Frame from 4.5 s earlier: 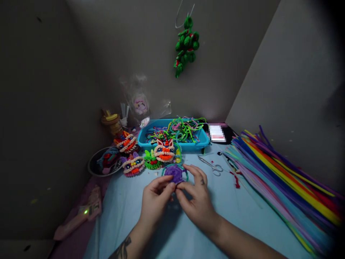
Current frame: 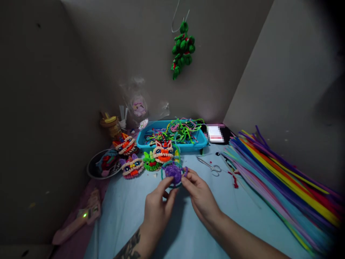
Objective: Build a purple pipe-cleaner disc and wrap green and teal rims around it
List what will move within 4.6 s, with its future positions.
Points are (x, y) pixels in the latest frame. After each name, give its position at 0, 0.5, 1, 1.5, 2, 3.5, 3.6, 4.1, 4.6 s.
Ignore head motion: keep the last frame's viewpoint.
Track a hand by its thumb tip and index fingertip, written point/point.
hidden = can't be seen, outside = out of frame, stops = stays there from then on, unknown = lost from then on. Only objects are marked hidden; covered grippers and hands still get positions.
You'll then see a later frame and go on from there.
purple pipe-cleaner disc with teal rim: (173, 173) (170, 176) (165, 173) (166, 175) (169, 175) (176, 167) (174, 168) (180, 172) (179, 172)
left hand: (174, 191)/(173, 180) (175, 189)/(175, 182) (170, 184)/(168, 179) (172, 185)/(170, 182) (174, 187)/(172, 183) (181, 177)/(182, 173) (179, 177)/(180, 174) (183, 182)/(177, 183) (182, 179)/(174, 176)
right hand: (181, 177)/(179, 181) (179, 181)/(178, 185) (184, 179)/(183, 175) (186, 179)/(184, 183) (180, 187)/(178, 187) (186, 183)/(185, 188) (185, 185)/(185, 189) (188, 176)/(189, 178) (187, 176)/(187, 181)

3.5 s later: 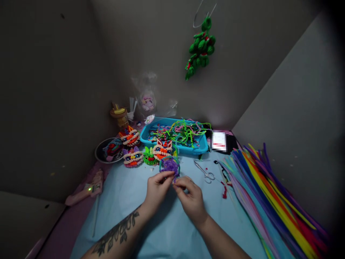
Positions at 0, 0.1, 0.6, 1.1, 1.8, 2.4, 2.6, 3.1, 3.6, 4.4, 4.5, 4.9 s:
purple pipe-cleaner disc with teal rim: (170, 168) (169, 168) (173, 172) (173, 172) (172, 173) (175, 173) (170, 169) (172, 173) (175, 173) (175, 175) stops
left hand: (173, 177)/(175, 174) (171, 177)/(173, 174) (174, 181)/(168, 182) (173, 179)/(167, 175) (172, 181)/(167, 183) (174, 181)/(168, 182) (171, 178)/(165, 180) (174, 180)/(164, 181) (175, 181)/(167, 182) stops
right hand: (176, 184)/(174, 187) (175, 185)/(174, 188) (179, 177)/(180, 179) (179, 177)/(178, 181) (177, 178)/(179, 181) (178, 177)/(180, 183) (180, 179)/(180, 178) (184, 176)/(184, 177) (178, 180)/(177, 181) (184, 177)/(184, 178) (183, 177)/(184, 177) (182, 177)/(181, 180)

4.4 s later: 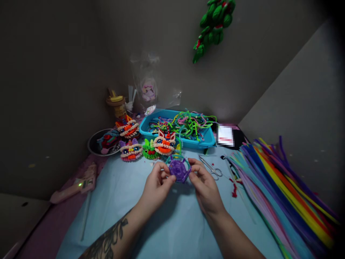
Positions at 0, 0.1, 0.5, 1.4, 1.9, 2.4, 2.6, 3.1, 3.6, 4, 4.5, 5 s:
purple pipe-cleaner disc with teal rim: (179, 170) (179, 171) (179, 173) (180, 168) (183, 165) (183, 167) (182, 164) (177, 167) (170, 162) (174, 164) (179, 167) (179, 167)
left hand: (177, 176)/(168, 174) (178, 176)/(169, 175) (177, 176)/(169, 175) (176, 179)/(170, 180) (173, 177)/(169, 174) (170, 168)/(169, 177) (169, 168)/(165, 166) (176, 178)/(177, 173) (172, 176)/(172, 171) (174, 179)/(175, 174) stops
right hand: (189, 172)/(190, 174) (189, 172)/(190, 173) (188, 172)/(186, 176) (187, 172)/(183, 174) (190, 170)/(184, 167) (192, 170)/(184, 167) (190, 170)/(185, 172) (188, 172)/(184, 171) (183, 180)/(179, 170) (184, 177)/(180, 174) (182, 176)/(184, 182) (183, 176)/(184, 180)

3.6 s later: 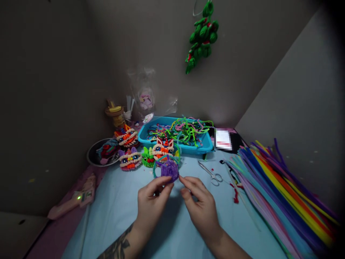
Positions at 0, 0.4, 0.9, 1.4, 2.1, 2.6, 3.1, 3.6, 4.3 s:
purple pipe-cleaner disc with teal rim: (169, 170) (173, 172) (178, 175) (178, 175) (178, 175) (176, 173) (175, 174) (176, 175) (177, 175)
left hand: (171, 185)/(172, 179) (174, 188)/(174, 182) (176, 187)/(177, 183) (176, 188)/(177, 182) (177, 188)/(178, 183) (177, 185)/(174, 180) (174, 186)/(176, 181) (175, 190)/(180, 187) (177, 186)/(173, 181)
right hand: (182, 189)/(178, 178) (184, 186)/(179, 182) (182, 185)/(184, 191) (183, 184)/(184, 188) (180, 185)/(181, 187) (183, 184)/(183, 184) (182, 186)/(179, 185) (184, 187)/(179, 188) (183, 182)/(181, 184)

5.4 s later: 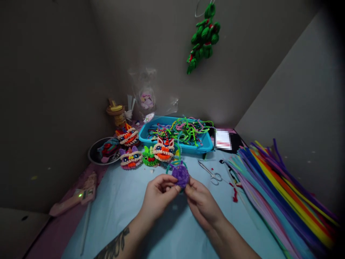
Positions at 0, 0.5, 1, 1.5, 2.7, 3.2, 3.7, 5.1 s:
left hand: (181, 188)/(176, 182) (176, 186)/(178, 182) (176, 188)/(181, 185) (176, 188)/(182, 187) (181, 184)/(173, 177) (173, 176)/(167, 168) (176, 185)/(179, 183) (175, 177)/(169, 166)
right hand: (183, 182)/(176, 178) (184, 184)/(180, 182) (186, 184)/(180, 184) (186, 185)/(179, 186) (185, 184)/(183, 184) (187, 182)/(184, 182) (187, 187)/(179, 185) (182, 183)/(183, 185)

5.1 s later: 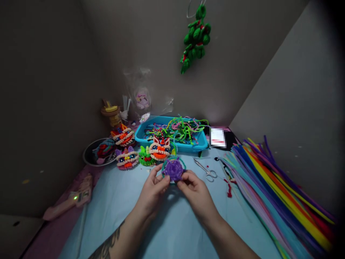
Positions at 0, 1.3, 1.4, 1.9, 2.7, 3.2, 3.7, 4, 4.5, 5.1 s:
purple pipe-cleaner disc with teal rim: (174, 170) (171, 176) (171, 176) (177, 171) (173, 174) stops
left hand: (171, 175)/(166, 165) (171, 179)/(166, 186) (172, 179)/(166, 187) (172, 183)/(168, 172) (173, 184)/(173, 179) (175, 186)/(176, 181) (173, 183)/(174, 178) (173, 183)/(174, 178) (174, 186)/(178, 183) (173, 189)/(180, 182)
right hand: (177, 181)/(178, 183) (178, 184)/(176, 183) (178, 184)/(177, 184) (184, 180)/(182, 178) (182, 176)/(183, 179) (183, 177)/(181, 182) (182, 177)/(179, 181) stops

